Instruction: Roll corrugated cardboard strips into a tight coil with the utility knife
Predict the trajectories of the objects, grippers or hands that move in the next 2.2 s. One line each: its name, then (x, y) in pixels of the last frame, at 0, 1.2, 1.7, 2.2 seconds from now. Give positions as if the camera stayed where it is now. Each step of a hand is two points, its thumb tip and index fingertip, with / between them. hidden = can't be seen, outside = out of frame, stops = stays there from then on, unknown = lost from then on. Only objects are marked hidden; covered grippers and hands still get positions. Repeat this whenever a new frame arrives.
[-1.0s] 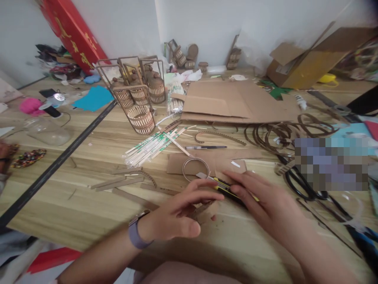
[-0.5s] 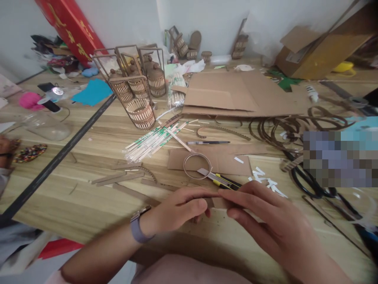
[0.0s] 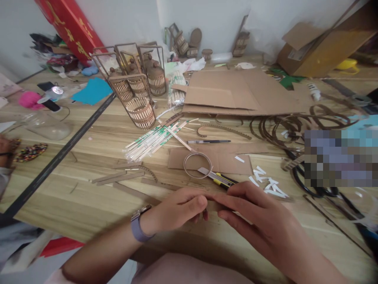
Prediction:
coiled corrugated cardboard disc: (208, 206) (197, 210) (199, 214) (217, 201)
left hand: (206, 197)/(224, 206) (209, 220)/(221, 191) (209, 235)/(223, 195) (207, 209)/(222, 194)
right hand: (224, 209)/(210, 197) (217, 220)/(204, 208) (227, 221)/(212, 213) (235, 209)/(219, 206)

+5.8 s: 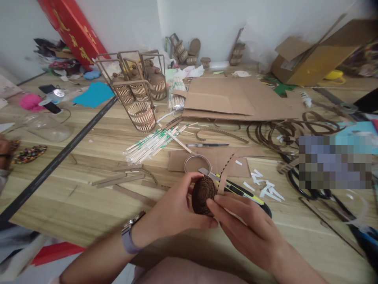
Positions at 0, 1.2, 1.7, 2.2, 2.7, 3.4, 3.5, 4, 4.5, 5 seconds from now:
coiled corrugated cardboard disc: (204, 196) (207, 200) (199, 193) (199, 212) (204, 214) (199, 199) (200, 199) (205, 205) (210, 216) (213, 222)
thin roll of tape: (197, 167) (197, 167) (197, 167) (200, 172) (211, 171) (200, 162) (198, 162) (200, 167) (205, 172) (208, 174)
left hand: (218, 226)/(207, 179) (219, 238)/(215, 177) (211, 217)/(209, 176) (204, 246)/(210, 197) (215, 251)/(219, 197) (211, 224)/(210, 183) (209, 220)/(208, 181) (214, 228)/(212, 185) (227, 253)/(221, 197) (232, 260)/(225, 200)

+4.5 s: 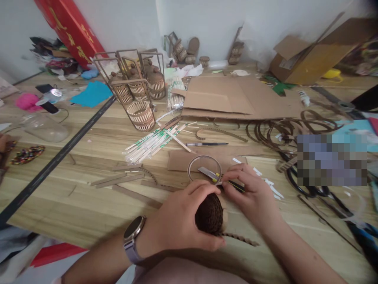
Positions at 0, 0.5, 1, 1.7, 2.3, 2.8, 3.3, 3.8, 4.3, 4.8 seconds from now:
coiled corrugated cardboard disc: (210, 215) (214, 220) (206, 201) (208, 201) (210, 203) (210, 205) (210, 207) (211, 207) (210, 208) (213, 212)
thin roll of tape: (205, 171) (208, 172) (196, 162) stops
short white piece of tape: hidden (225, 186) (267, 159) (226, 189) (221, 190) (221, 189) (221, 190) (223, 195) (224, 200) (227, 201)
left hand: (228, 252)/(222, 195) (233, 258)/(225, 198) (226, 238)/(213, 182) (226, 231)/(218, 180) (228, 234)/(221, 181) (227, 231)/(219, 182) (220, 228)/(220, 183) (228, 237)/(220, 184) (230, 241)/(221, 190) (233, 245)/(223, 193)
right hand: (224, 179)/(221, 183) (228, 181)/(226, 185) (262, 161)/(264, 162) (235, 195)/(223, 185) (225, 196)/(217, 184) (220, 194)/(220, 185) (220, 196)/(220, 186) (224, 194)/(225, 187) (228, 196)/(231, 199) (229, 193)/(230, 195)

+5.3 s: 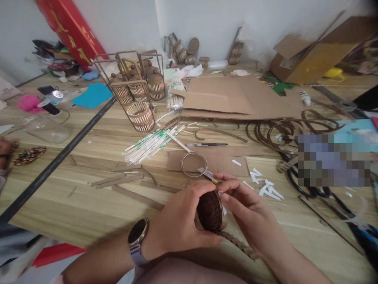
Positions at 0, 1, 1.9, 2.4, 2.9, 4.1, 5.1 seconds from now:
coiled corrugated cardboard disc: (211, 212) (212, 212) (204, 194) stops
short white piece of tape: (223, 203) hidden (215, 194) (215, 194) (214, 196) hidden hidden
left hand: (227, 242)/(217, 187) (221, 236)/(223, 194) (200, 205)/(213, 181) (202, 209)/(213, 183) (203, 210)/(213, 183) (203, 211)/(211, 181) (211, 214)/(209, 176)
right hand: (220, 193)/(219, 193) (217, 199)/(214, 181) (221, 194)/(216, 199) (218, 195)/(216, 200) (218, 195)/(216, 201) (221, 193)/(217, 199) (268, 168)/(265, 170)

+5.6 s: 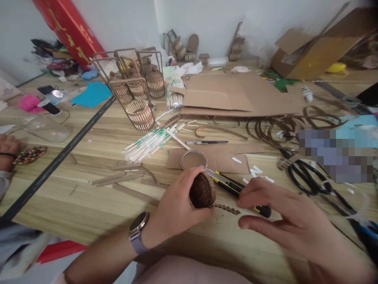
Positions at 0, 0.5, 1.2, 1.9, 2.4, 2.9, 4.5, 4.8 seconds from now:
coiled corrugated cardboard disc: (202, 192) (208, 197) (210, 201) (204, 205) (202, 201) (198, 195) (182, 45) (240, 89)
left hand: (209, 208)/(206, 172) (212, 214)/(212, 176) (212, 212)/(221, 186) (221, 232)/(219, 191) (216, 227)/(214, 186) (206, 210)/(210, 177) outside (238, 54)/(255, 64)
right hand: (238, 214)/(239, 211) (231, 195)/(228, 198) (221, 196)/(238, 200) (222, 201)/(225, 191) (231, 148)/(228, 150) (209, 135)/(209, 140) (365, 181)/(339, 175) outside

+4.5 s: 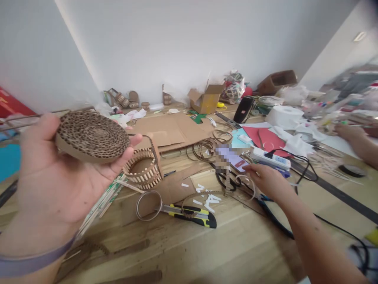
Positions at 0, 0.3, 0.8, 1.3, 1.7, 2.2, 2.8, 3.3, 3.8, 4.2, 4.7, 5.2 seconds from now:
coiled corrugated cardboard disc: (92, 136) (149, 148) (161, 158) (155, 169) (147, 178) (170, 168) (173, 162) (172, 161) (170, 162) (170, 164) (179, 146) (220, 182)
open cardboard basket with handle: (144, 167) (144, 167) (144, 167) (144, 167) (144, 167) (172, 169) (167, 171) (168, 171) (168, 173) (168, 171) (171, 169) (164, 171)
left hand: (59, 113)/(95, 109) (137, 132)/(151, 133) (158, 143)/(161, 144) (149, 153)/(162, 153) (155, 186)/(149, 166) (178, 177)/(167, 162) (166, 175)/(158, 162) (165, 180)/(160, 168) (148, 172)/(149, 164) (172, 176)/(163, 170) (172, 177)/(163, 167) (198, 228)/(179, 190)
right hand: (249, 170)/(241, 170) (282, 183)/(277, 182) (276, 184)/(284, 183) (278, 186)/(280, 183) (199, 185)/(199, 186) (190, 147)/(199, 153) (173, 155)/(190, 153) (172, 154)/(190, 152) (169, 155)/(188, 152) (168, 158)/(187, 155) (177, 139)/(188, 145) (223, 172)/(235, 182)

